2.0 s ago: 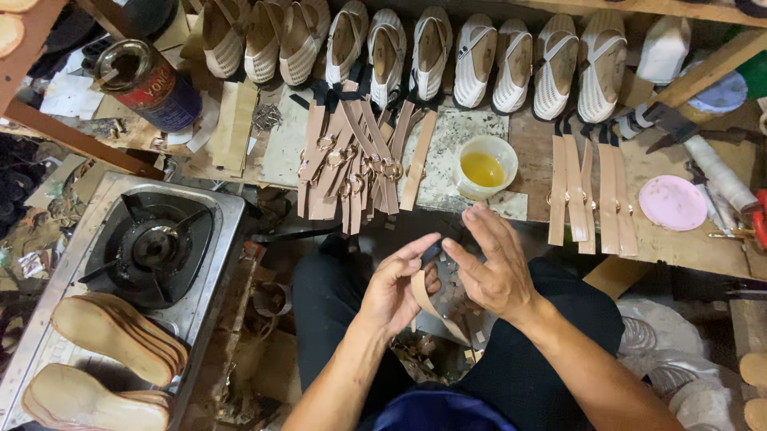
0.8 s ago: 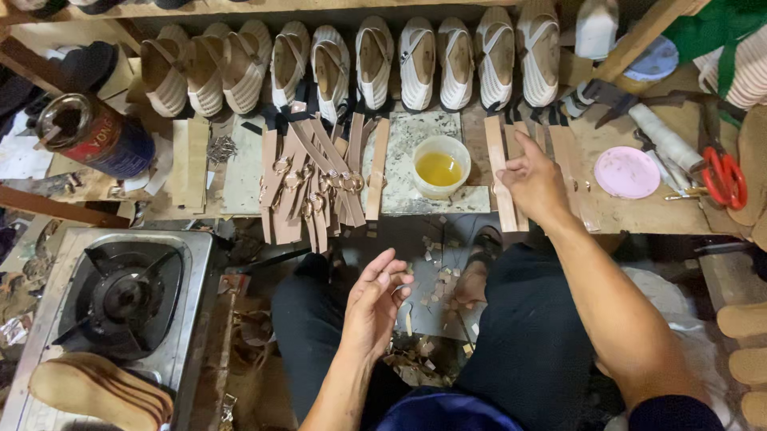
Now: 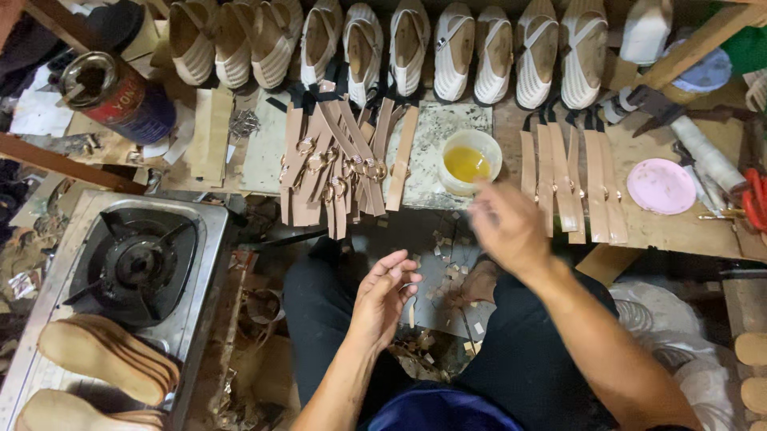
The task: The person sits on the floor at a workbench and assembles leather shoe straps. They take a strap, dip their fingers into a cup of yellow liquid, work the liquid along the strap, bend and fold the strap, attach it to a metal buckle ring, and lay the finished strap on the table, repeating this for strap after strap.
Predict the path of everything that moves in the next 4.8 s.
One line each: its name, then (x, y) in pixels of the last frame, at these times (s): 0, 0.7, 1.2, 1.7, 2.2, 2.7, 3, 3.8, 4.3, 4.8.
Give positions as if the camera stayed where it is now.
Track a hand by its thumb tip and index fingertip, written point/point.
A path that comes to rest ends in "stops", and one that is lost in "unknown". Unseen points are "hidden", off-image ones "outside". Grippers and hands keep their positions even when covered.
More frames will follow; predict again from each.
tan leather strap with ring: (403, 157) (408, 219) (358, 263) (354, 278) (356, 273) (362, 281) (357, 281) (399, 280) (392, 296) (408, 303)
left hand: (396, 269)/(404, 255) (373, 262)/(398, 249) (376, 270)/(383, 263) (380, 274)/(378, 269) (381, 272)/(378, 265) (388, 279)/(386, 276) (377, 277)/(376, 275) (370, 259)/(379, 250) (387, 252)/(395, 237) (411, 264)/(423, 237)
right hand: (475, 208)/(476, 186) (423, 261)/(420, 252) (448, 188)/(462, 159) (455, 207)/(468, 177) (435, 287)/(419, 265) (447, 279)/(427, 266) (447, 283)/(424, 272) (425, 294)/(418, 254) (451, 204)/(462, 170) (434, 264)/(420, 236)

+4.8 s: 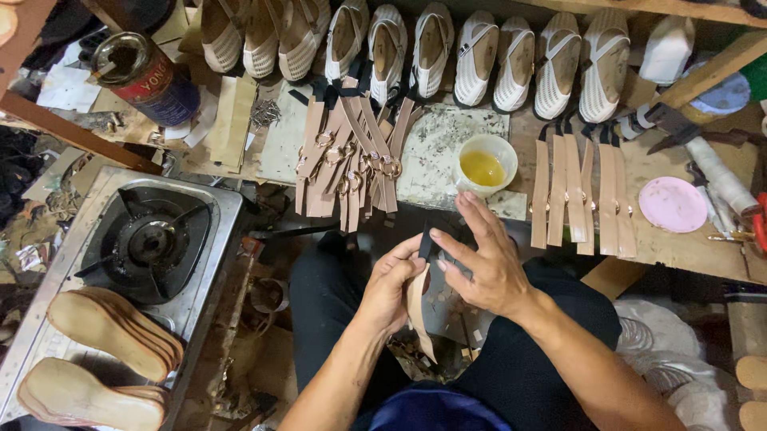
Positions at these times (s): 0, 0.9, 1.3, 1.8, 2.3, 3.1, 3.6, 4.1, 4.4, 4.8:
tan leather strap with ring: (416, 299) (415, 303) (414, 303) (405, 282) (591, 226) (613, 213) (613, 210) (612, 204) (613, 205) (622, 203)
left hand: (422, 261)/(435, 235) (425, 278)/(442, 242) (423, 274)/(437, 243) (396, 249)/(401, 226) (389, 262)/(396, 242) (378, 270)/(386, 253) (382, 271)/(389, 255) (373, 274)/(382, 257) (374, 272)/(382, 257) (383, 233)/(381, 216)
right hand: (445, 263)/(434, 233) (474, 246)/(450, 228) (455, 260)/(435, 251) (430, 306)/(430, 267) (602, 233)/(627, 202) (653, 225)/(659, 196) (627, 211)/(636, 186) (611, 189)/(629, 162) (614, 188)/(628, 163) (570, 238)/(584, 212)

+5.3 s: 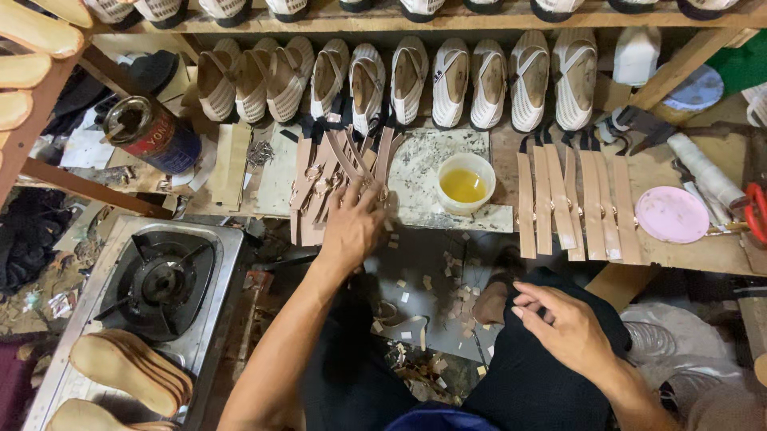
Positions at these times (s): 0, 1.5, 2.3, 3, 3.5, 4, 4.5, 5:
tan leather strap with ring: (356, 174) (352, 344) (340, 305) (358, 296) (382, 306) (400, 334) (436, 297) (426, 321)
left hand: (379, 225)/(389, 211) (363, 323)/(363, 306) (386, 303)/(380, 305) (409, 295)/(402, 300) (420, 300)/(423, 306) (385, 275)/(386, 262) (449, 297)/(449, 304) (432, 261)/(443, 256)
right hand: (519, 314)/(518, 284) (408, 232)/(427, 224) (455, 267)/(459, 258) (451, 316)/(426, 303) (445, 322)/(442, 287) (445, 321)/(450, 281) (456, 287)/(450, 255) (460, 282)/(450, 256)

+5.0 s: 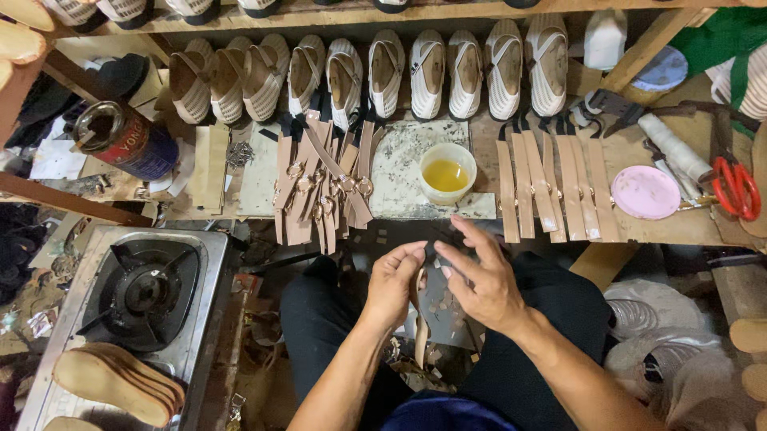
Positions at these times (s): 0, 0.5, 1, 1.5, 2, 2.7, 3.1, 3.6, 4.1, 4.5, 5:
tan leather strap with ring: (418, 309) (423, 318) (423, 314) (425, 280) (556, 172) (549, 142) stops
tan leather strap with ring: (337, 174) (337, 174) (337, 174) (337, 174) (337, 174) (337, 174) (337, 174) (337, 174) (331, 165) (320, 189) (335, 288)
left hand: (421, 251)/(431, 245) (423, 262)/(438, 251) (423, 259)/(437, 248) (407, 245)/(412, 227) (384, 269)/(390, 249) (382, 284)/(388, 268) (378, 248)/(378, 234) (350, 198)/(355, 188) (360, 180)/(357, 174) (331, 220)/(307, 201) (366, 281)/(362, 277)
right hand: (449, 268)/(438, 243) (463, 258)/(439, 240) (462, 255)/(436, 238) (430, 303)/(435, 250) (570, 179)/(645, 146) (562, 141)/(635, 115) (550, 202)/(583, 169) (508, 252)/(518, 224) (452, 256)/(453, 222) (435, 201)/(451, 176) (449, 223)/(457, 226)

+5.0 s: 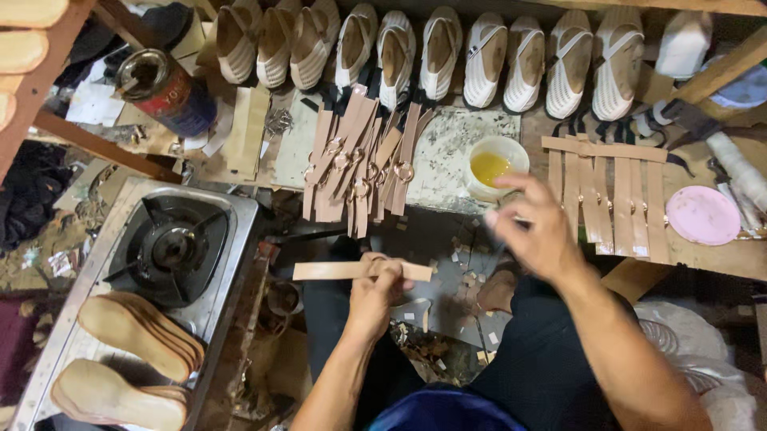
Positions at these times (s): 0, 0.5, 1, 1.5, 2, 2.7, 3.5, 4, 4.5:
tan leather strap with ring: (363, 271) (378, 266) (378, 269) (441, 290) (429, 278) (425, 283) (441, 292) (437, 291) (438, 279)
left hand: (394, 267)/(390, 263) (413, 262)/(409, 257) (412, 264)/(415, 264) (458, 324)/(473, 281) (400, 234)/(408, 231) (431, 238)/(436, 234) (448, 254)/(457, 238) (449, 266)/(461, 237) (438, 245)/(441, 220)
right hand: (492, 221)/(499, 225) (462, 294)/(444, 272) (477, 292)/(456, 276) (448, 300)/(455, 246) (449, 267)/(454, 221) (474, 247)/(464, 234) (481, 256)/(454, 239) (483, 250)/(455, 235) (462, 286)/(468, 232)

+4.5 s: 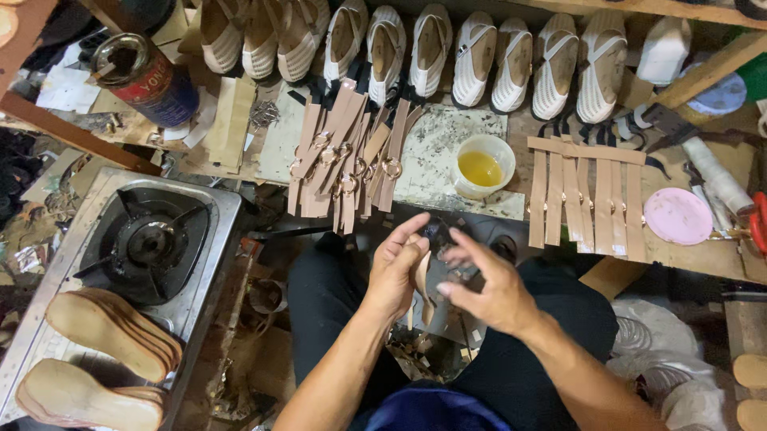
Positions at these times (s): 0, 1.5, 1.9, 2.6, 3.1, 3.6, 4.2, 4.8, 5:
tan leather strap with ring: (423, 278) (583, 166) stops
pair of tan leather straps: (393, 157) (393, 157) (393, 157) (433, 197) (375, 243) (362, 266) (377, 260) (376, 264) (381, 268)
left hand: (424, 244)/(427, 218) (406, 279)/(413, 262) (406, 276)/(411, 264) (401, 269)/(407, 252) (403, 257)/(406, 248) (392, 272)/(394, 268) (410, 267)/(411, 261) (408, 266)/(407, 262) (413, 276)/(413, 273)
right hand: (447, 285)/(454, 230) (612, 165)/(691, 153) (451, 220)/(464, 178) (455, 227)/(478, 195) (471, 250)/(478, 218) (468, 192)/(484, 165) (457, 290)/(435, 272) (456, 289)/(439, 284) (476, 276)/(455, 258)

